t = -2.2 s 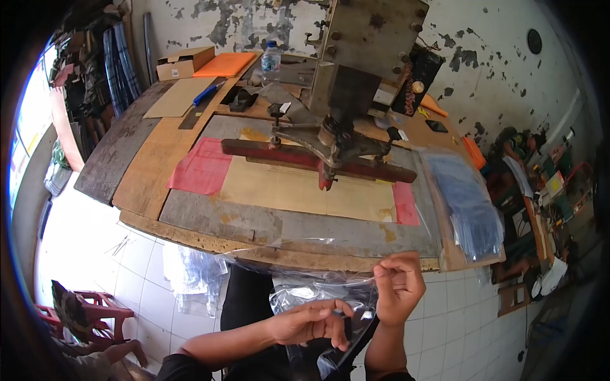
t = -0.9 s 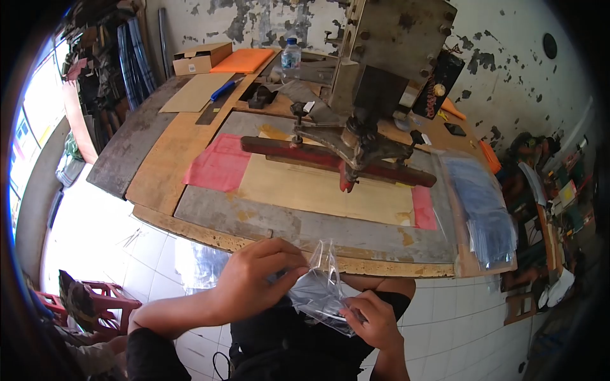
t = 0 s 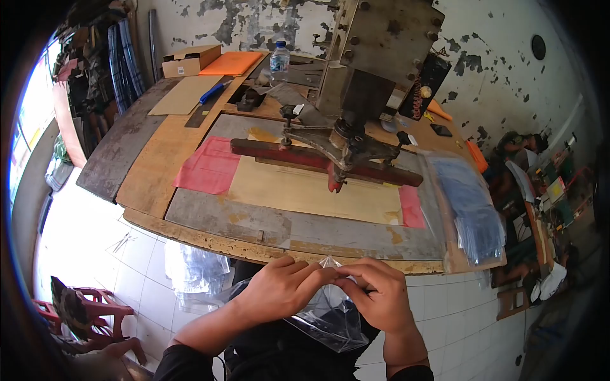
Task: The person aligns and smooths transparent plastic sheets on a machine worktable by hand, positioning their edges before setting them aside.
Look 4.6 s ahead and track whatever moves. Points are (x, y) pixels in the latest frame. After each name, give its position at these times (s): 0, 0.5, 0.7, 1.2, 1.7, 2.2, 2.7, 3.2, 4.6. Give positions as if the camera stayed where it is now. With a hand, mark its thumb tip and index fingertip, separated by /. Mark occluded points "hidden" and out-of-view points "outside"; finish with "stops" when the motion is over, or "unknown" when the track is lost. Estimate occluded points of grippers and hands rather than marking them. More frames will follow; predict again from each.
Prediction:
transparent plastic bag: (324, 310) (329, 290) (332, 284) (345, 268) (332, 279) (332, 269) (338, 264) (336, 265) (326, 270)
left hand: (314, 287)/(329, 271) (294, 278)/(280, 273) (288, 274)/(288, 270) (280, 249)/(274, 250) (276, 252)/(274, 236) (284, 239)/(281, 234) (280, 226)/(285, 230) (271, 221)/(279, 225) (247, 209)/(256, 217)
right hand: (334, 288)/(338, 268) (359, 258)/(362, 253) (363, 254)/(366, 250) (423, 233)/(422, 230) (394, 241)/(393, 241) (401, 238)/(401, 239) (400, 244)/(401, 241) (403, 248)/(406, 236) (400, 259)/(391, 249)

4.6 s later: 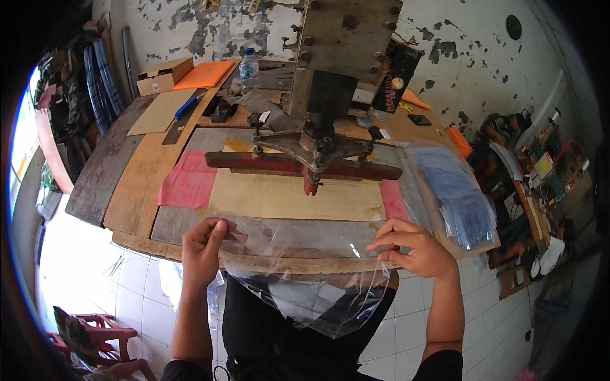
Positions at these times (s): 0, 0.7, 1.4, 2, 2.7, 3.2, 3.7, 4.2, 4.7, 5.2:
transparent plastic bag: (307, 274) (305, 274) (311, 274) (313, 268) (310, 267) (315, 265) (313, 272) (310, 266) (317, 269) (315, 244)
left hand: (223, 222)/(233, 228) (219, 222)/(228, 228) (213, 224)/(224, 231) (219, 221)/(229, 228) (245, 223)/(251, 226) (249, 224)/(257, 227) (245, 240)/(252, 242) (242, 262)/(247, 262) (243, 227)/(247, 234) (251, 193)/(251, 193)
right hand: (382, 256)/(371, 247) (370, 254)/(376, 251) (383, 235)/(384, 233) (384, 231)/(388, 218) (376, 231)/(377, 230) (381, 234)/(382, 234) (379, 246)/(379, 244) (373, 264)/(376, 264) (389, 230)/(390, 230) (357, 198)/(362, 196)

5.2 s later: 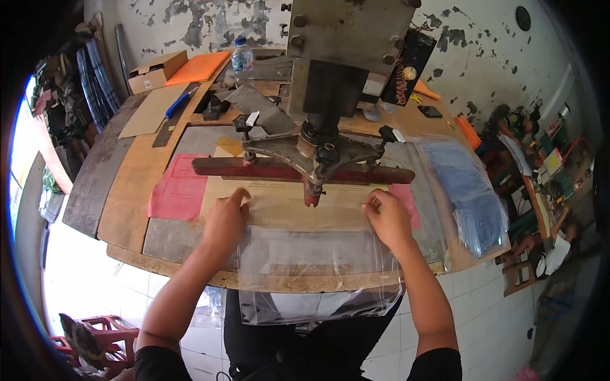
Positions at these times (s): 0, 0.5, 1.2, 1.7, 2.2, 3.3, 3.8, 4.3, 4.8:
transparent plastic bag: (316, 259) (315, 253) (314, 244) (310, 243) (309, 240) (316, 246) (309, 247) stops
left hand: (245, 203)/(245, 202) (244, 209)/(248, 201) (249, 197)/(250, 189) (247, 196)/(249, 192) (247, 199)/(249, 193) (247, 217)/(246, 208) (233, 240)/(231, 229) (231, 241)/(230, 234) (231, 241)/(230, 235)
right hand: (365, 206)/(370, 203) (374, 212)/(367, 203) (375, 201)/(368, 192) (373, 198)/(368, 191) (374, 198)/(368, 190) (384, 215)/(380, 211) (423, 239)/(400, 238) stops

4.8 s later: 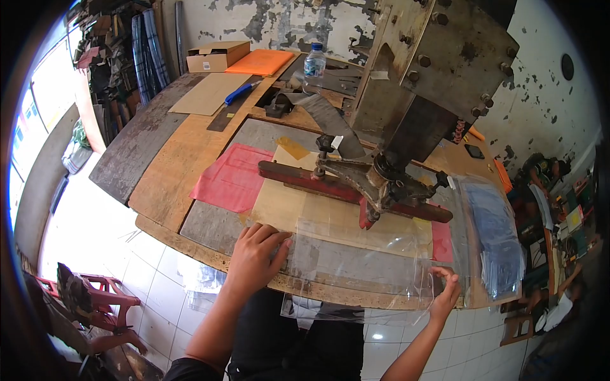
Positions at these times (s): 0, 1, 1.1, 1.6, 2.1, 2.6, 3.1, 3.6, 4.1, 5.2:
transparent plastic bag: (360, 263) (359, 260) (359, 260) (360, 267) (378, 299) (371, 298) (362, 276) (362, 263) stops
left hand: (287, 243)/(286, 237) (284, 244)/(284, 239) (285, 245)/(284, 239) (289, 248)/(286, 238) (308, 267)/(312, 272) (298, 260)/(308, 267) (306, 219)/(300, 208) (303, 205)/(305, 201) stops
right hand: (457, 274)/(434, 272) (448, 259)/(434, 254) (442, 250)/(433, 246) (429, 248)/(432, 237) (469, 294)/(474, 278) (467, 289)/(473, 271) (422, 248)/(422, 241) (418, 232)/(414, 223) stops

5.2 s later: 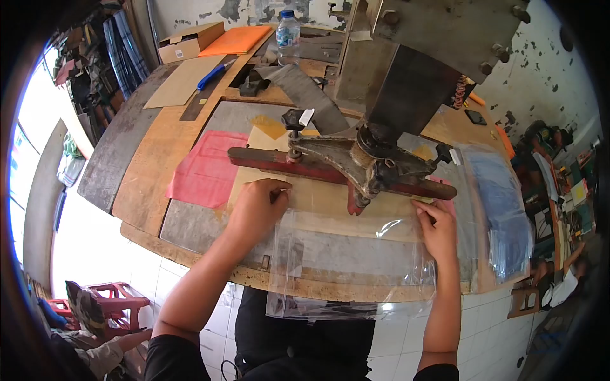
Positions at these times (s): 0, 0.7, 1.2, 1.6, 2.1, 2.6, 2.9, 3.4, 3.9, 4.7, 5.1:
transparent plastic bag: (353, 253) (353, 254) (352, 253) (351, 252) (351, 253) (353, 248) (352, 255) (370, 291) (369, 308) (351, 256) (355, 254)
left hand: (284, 194)/(286, 186) (279, 210)/(281, 200) (280, 210)/(281, 200) (279, 209)/(281, 199) (280, 209)/(280, 199) (280, 210)/(279, 200) (279, 213)/(279, 202) (289, 270)/(299, 273) (273, 292)/(287, 291) (287, 197)/(282, 193) (295, 194)/(292, 188)
right hand: (421, 210)/(417, 201) (440, 234)/(426, 227) (436, 235)/(426, 228) (434, 236)/(426, 228) (432, 236)/(427, 227) (434, 233)/(427, 225) (425, 225)/(422, 216) (459, 293)/(466, 280) (471, 301)/(483, 282) (418, 227)/(417, 215) (425, 225)/(422, 212)

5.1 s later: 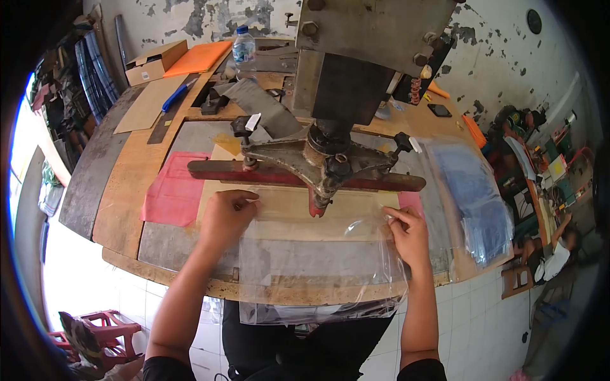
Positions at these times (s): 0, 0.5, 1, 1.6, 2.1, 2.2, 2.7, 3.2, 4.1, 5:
transparent plastic bag: (322, 257) (321, 259) (320, 257) (321, 255) (317, 257) (317, 257) (317, 257) (316, 257) (312, 255) (312, 268)
left hand: (257, 205)/(254, 200) (257, 205)/(255, 199) (256, 206)/(254, 200) (258, 205)/(255, 199) (243, 224)/(243, 214) (244, 223)/(243, 213) (243, 224)/(243, 215) (243, 223)/(242, 214) (241, 223)/(241, 213) (237, 231)/(228, 204)
right hand: (392, 222)/(386, 209) (395, 217)/(388, 209) (395, 218)/(388, 209) (395, 218)/(388, 209) (412, 233)/(393, 226) (412, 233)/(393, 226) (409, 233)/(393, 227) (406, 233)/(392, 228) (405, 233)/(393, 226) (408, 261)/(410, 246)

